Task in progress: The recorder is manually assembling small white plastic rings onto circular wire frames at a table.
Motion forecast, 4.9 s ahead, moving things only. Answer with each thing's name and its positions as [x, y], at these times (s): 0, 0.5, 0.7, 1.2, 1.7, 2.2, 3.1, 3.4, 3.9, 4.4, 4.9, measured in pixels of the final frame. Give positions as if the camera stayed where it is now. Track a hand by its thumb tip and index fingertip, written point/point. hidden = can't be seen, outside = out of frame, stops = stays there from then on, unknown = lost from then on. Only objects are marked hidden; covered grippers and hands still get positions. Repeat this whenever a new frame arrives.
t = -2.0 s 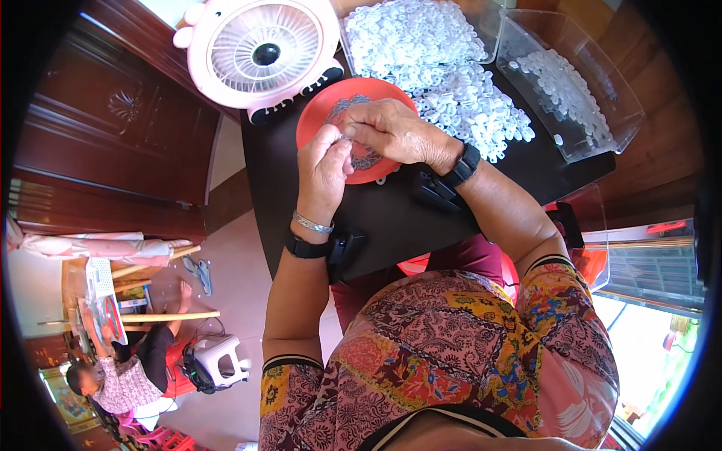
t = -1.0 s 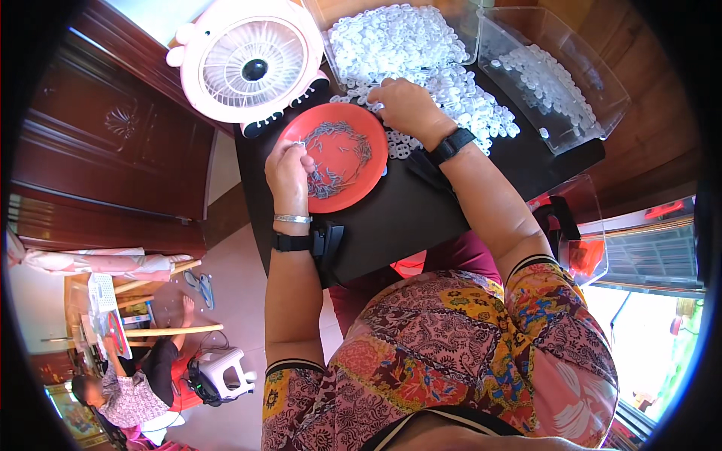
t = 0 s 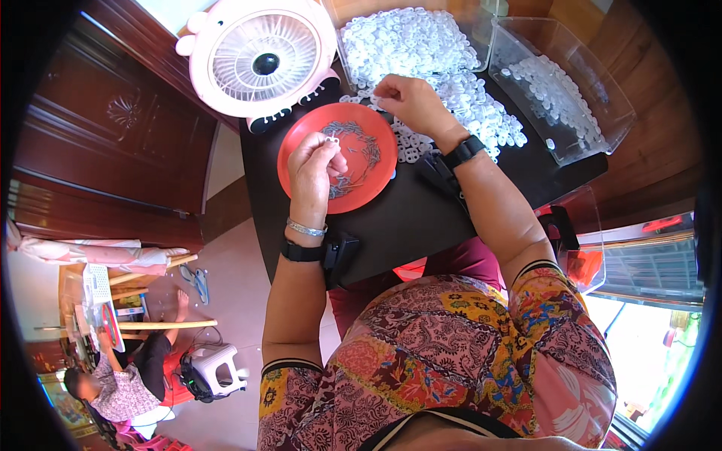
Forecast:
white oval plastic piece: hidden [340, 128] [340, 129] [344, 130] [347, 132] [341, 133] [340, 134] [337, 138] [341, 142] [341, 145] hidden
right hand: [384, 103]/[381, 99] [350, 130]/[341, 124] [350, 131]/[341, 125] [352, 131]/[343, 125] [355, 131]/[344, 126] [347, 131]/[342, 129] [348, 132]/[343, 129] [347, 140]/[341, 136] [347, 155]/[338, 136] [344, 159]/[335, 140] [343, 156]/[339, 146]

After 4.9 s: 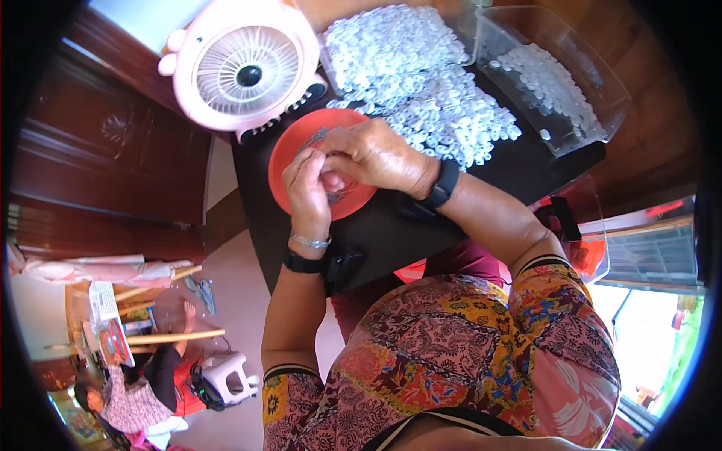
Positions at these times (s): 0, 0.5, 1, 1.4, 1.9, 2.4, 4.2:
right hand: [331, 164]/[327, 154] [498, 0]/outside [445, 184]/[443, 171] [446, 193]/[445, 184] [404, 136]/[405, 129] [402, 136]/[399, 129] [355, 167]/[348, 163]

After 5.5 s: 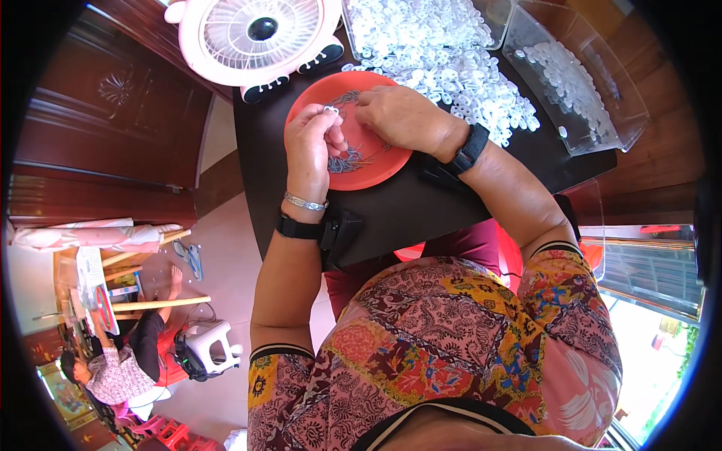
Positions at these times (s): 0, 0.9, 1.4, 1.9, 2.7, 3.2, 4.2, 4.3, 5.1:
small white plastic ring piece: [331, 110] [341, 110] [348, 112] [352, 114] [356, 118] [357, 119] [342, 113] stops
white oval plastic piece: hidden hidden hidden hidden hidden hidden hidden [418, 71] [354, 108]
left hand: [330, 111]/[339, 120] [339, 111]/[350, 122] [345, 112]/[356, 125] [349, 115]/[358, 126] [353, 119]/[363, 129] [355, 121]/[362, 129] [340, 115]/[349, 128] stops
right hand: [372, 124]/[370, 119] [363, 101]/[354, 101] [362, 100]/[354, 104] [358, 93]/[364, 108] [354, 100]/[362, 114] [352, 105]/[361, 118] [418, 63]/[418, 59] [420, 72]/[417, 66] [364, 104]/[355, 100]

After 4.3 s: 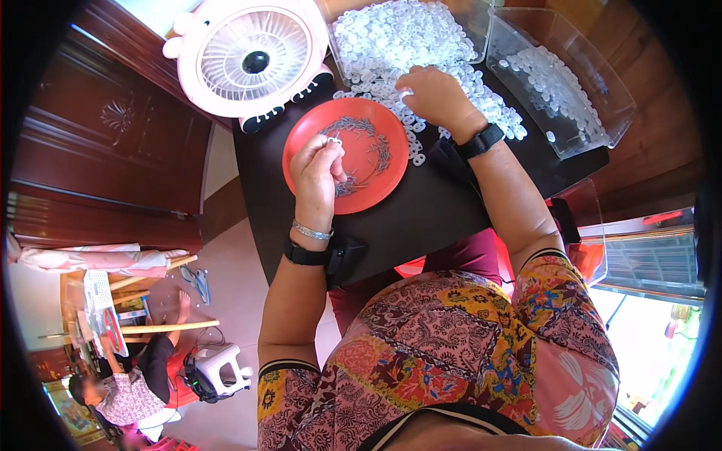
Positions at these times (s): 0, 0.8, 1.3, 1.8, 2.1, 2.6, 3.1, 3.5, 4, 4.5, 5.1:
white oval plastic piece: [405, 92] [345, 135] [340, 141] [352, 126] [351, 127] [348, 131] [348, 130] [349, 132] [342, 140] [344, 145] [347, 147]
right hand: [407, 93]/[404, 88] [354, 131]/[345, 127] [353, 146]/[336, 135] [355, 123]/[346, 123] [354, 122]/[345, 122] [352, 127]/[345, 127] [353, 126]/[346, 125] [352, 128]/[347, 129] [350, 144]/[342, 136] [352, 161]/[341, 139] [348, 162]/[341, 145]

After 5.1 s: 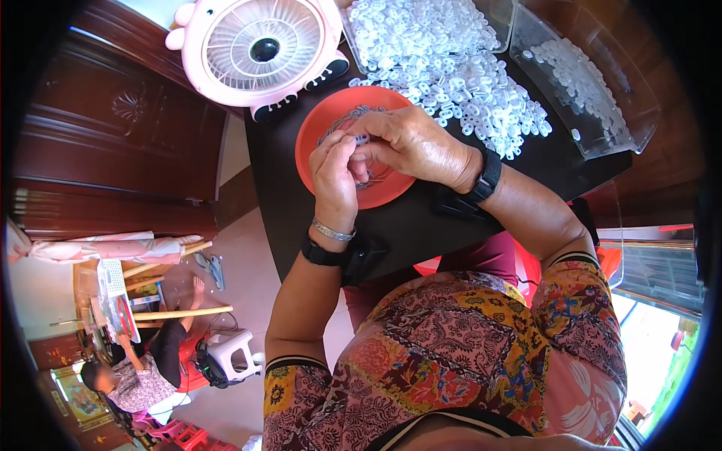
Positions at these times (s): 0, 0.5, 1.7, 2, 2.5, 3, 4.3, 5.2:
left hand: [344, 138]/[364, 140] [345, 135]/[360, 152] [324, 112]/[339, 123] [327, 106]/[341, 119] [329, 107]/[343, 121] [328, 109]/[340, 124] [357, 140]/[367, 155] [355, 139]/[365, 152]
right hand: [363, 155]/[356, 136] [361, 150]/[357, 138] [528, 218]/[532, 210] [513, 198]/[519, 171] [508, 188]/[510, 160] [507, 187]/[509, 160] [424, 88]/[418, 85] [427, 88]/[423, 82]

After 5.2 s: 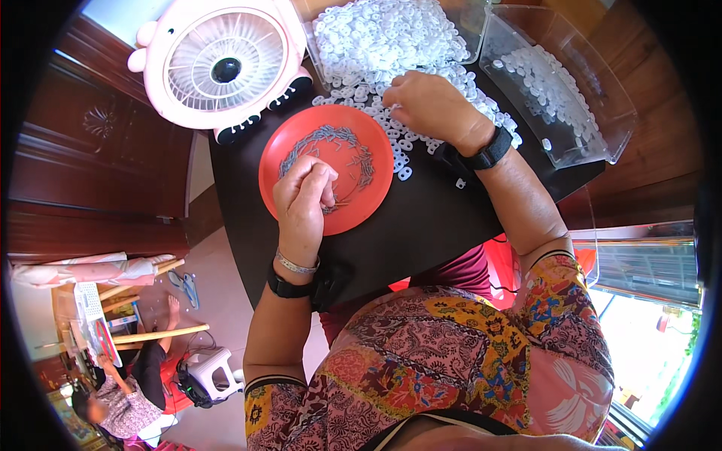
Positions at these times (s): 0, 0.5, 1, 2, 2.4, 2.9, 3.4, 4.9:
right hand: [397, 105]/[393, 99] [393, 106]/[393, 102] [393, 108]/[394, 108] [397, 103]/[394, 102] [382, 101]/[382, 96] [348, 161]/[346, 151] [372, 163]/[367, 157] [366, 167]/[364, 161]

